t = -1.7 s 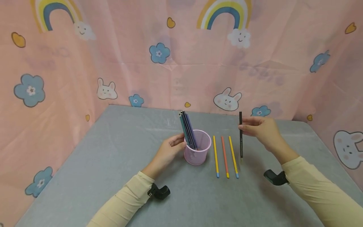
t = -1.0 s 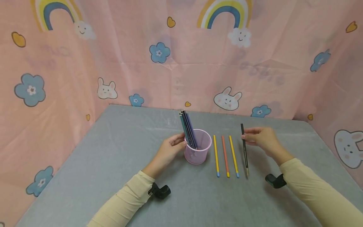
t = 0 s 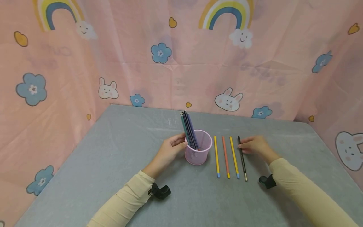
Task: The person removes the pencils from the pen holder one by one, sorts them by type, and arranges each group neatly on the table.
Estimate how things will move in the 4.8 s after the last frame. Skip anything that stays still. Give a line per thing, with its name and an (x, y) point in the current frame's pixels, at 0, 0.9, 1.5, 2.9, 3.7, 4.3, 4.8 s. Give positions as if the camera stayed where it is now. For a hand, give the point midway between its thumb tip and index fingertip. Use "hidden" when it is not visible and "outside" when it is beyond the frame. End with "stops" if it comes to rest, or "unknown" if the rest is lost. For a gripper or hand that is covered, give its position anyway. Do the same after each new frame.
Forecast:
purple pencil: (192, 131) (192, 131) (192, 131) (200, 127) (209, 121) (223, 122) (238, 130)
right hand: (244, 145) (228, 122) (201, 120) (204, 114) (216, 107) (230, 109) (243, 118)

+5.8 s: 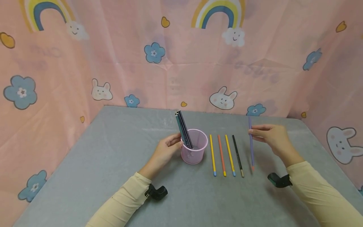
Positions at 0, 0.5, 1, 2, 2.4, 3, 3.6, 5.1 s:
purple pencil: (251, 144) (250, 150) (248, 153) (246, 156) stops
right hand: (254, 128) (252, 134) (248, 138) (246, 143) (247, 138) (223, 132) (209, 135) (208, 135)

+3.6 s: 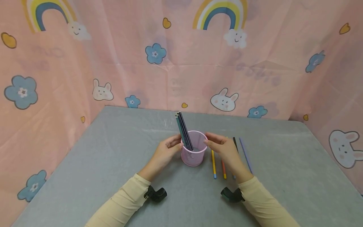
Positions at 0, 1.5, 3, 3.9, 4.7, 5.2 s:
teal pencil: (181, 132) (181, 132) (182, 128) (173, 121) (169, 131) (169, 139)

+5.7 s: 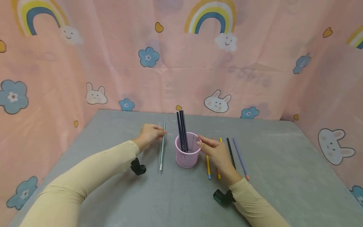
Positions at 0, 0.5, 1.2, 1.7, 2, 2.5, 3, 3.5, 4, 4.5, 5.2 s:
teal pencil: (163, 146) (163, 149) (163, 152) stops
dark striped pencil: hidden hidden hidden hidden hidden hidden hidden (180, 131) (180, 131) (178, 130) (174, 123)
left hand: (171, 132) (172, 136) (173, 140) (173, 140) (173, 140) (173, 129) (181, 124) (185, 124) (185, 125) (183, 122) (176, 113)

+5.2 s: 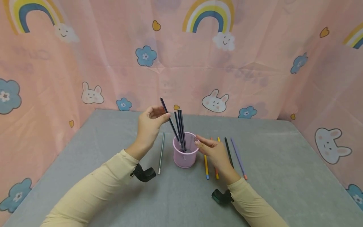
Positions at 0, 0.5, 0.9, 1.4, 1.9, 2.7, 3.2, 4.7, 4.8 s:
dark striped pencil: (171, 122) (164, 118) (158, 115) (154, 123) (156, 135) (154, 147) (156, 147) (152, 152) (152, 152)
left hand: (174, 112) (166, 108) (160, 106) (159, 110) (165, 119) (164, 132) (165, 134) (162, 140) (162, 140)

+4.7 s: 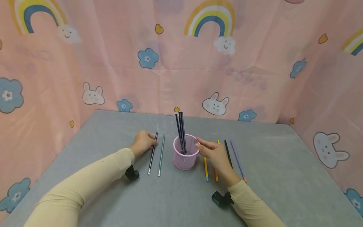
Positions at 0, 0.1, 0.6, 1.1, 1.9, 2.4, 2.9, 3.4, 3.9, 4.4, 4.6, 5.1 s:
dark striped pencil: (179, 134) (179, 134) (179, 134) (179, 134) (180, 134) (180, 134) (175, 133) (163, 126) (147, 119) (145, 124) (144, 126) (145, 136)
left hand: (162, 141) (162, 141) (163, 133) (174, 127) (183, 126) (185, 127) (178, 124) (163, 117) (145, 110) (148, 112) (148, 114) (153, 122)

